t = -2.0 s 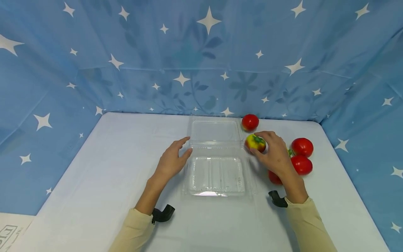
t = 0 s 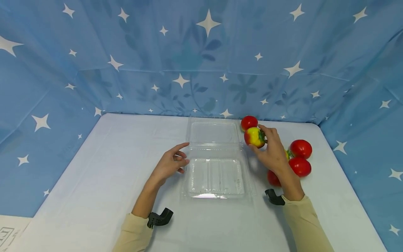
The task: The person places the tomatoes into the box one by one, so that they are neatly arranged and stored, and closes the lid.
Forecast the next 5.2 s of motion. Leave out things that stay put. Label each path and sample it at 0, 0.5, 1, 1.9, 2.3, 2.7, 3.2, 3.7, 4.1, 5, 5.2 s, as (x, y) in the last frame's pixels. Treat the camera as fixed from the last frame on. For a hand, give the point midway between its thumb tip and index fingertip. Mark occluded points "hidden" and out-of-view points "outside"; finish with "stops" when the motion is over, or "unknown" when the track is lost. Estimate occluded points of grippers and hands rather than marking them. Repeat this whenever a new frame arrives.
red and yellow tomato: (254, 137) (249, 139) (241, 140) (229, 146) (224, 149) (218, 152) (211, 156) (208, 157) (206, 159) (202, 161) (201, 161)
right hand: (259, 137) (253, 139) (243, 139) (231, 145) (227, 149) (221, 152) (215, 156) (211, 158) (209, 160) (204, 162) (203, 161)

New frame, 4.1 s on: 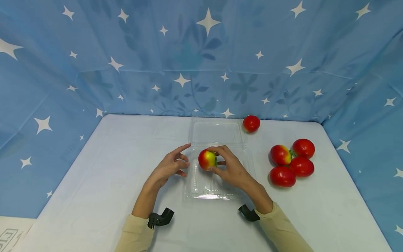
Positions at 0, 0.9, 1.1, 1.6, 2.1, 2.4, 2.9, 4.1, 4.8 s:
right hand: (210, 160) (205, 162) (204, 161) (202, 162) (202, 162) (203, 161) (212, 157) (247, 146) (259, 145)

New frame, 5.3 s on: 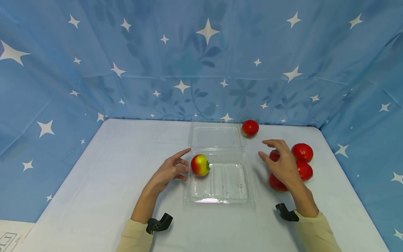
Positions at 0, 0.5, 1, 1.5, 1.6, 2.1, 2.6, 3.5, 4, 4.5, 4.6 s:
red and yellow tomato: (278, 157) (278, 157) (278, 157) (278, 157) (278, 157) (279, 159) (279, 159) (277, 149) (269, 149) (262, 149) (261, 149)
right hand: (265, 149) (274, 148) (279, 148) (283, 150) (282, 152) (280, 156) (279, 156) (279, 148) (271, 148) (264, 148) (262, 149)

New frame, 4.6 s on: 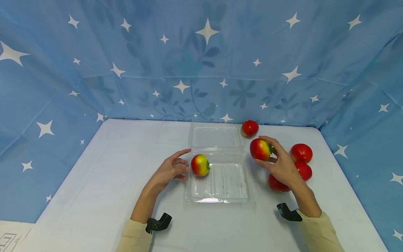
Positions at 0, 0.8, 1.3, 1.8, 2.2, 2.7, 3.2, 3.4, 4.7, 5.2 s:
red and yellow tomato: (260, 150) (253, 151) (244, 153) (238, 154) (235, 156) (229, 161) (226, 165) (225, 167) (212, 181) (208, 183)
right hand: (262, 149) (256, 148) (247, 151) (243, 153) (239, 156) (233, 160) (228, 165) (227, 166) (215, 179) (210, 181)

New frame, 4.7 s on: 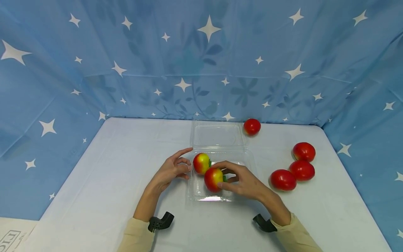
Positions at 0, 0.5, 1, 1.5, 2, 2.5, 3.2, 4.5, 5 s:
red and yellow tomato: (214, 180) (209, 182) (206, 183) stops
right hand: (217, 178) (212, 180) (209, 182) (206, 184) (206, 184) (210, 181) (230, 168) (267, 151) (278, 149)

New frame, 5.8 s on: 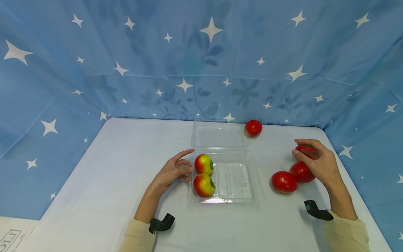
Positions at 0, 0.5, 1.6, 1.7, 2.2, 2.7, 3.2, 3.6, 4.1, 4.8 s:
red oval tomato: (305, 153) (305, 153) (306, 153) (306, 153) (306, 153) (309, 148) (304, 146) (293, 146) (280, 147) (266, 150)
right hand: (299, 147) (310, 146) (316, 147) (315, 148) (315, 149) (317, 145) (310, 143) (300, 144) (287, 144) (272, 146)

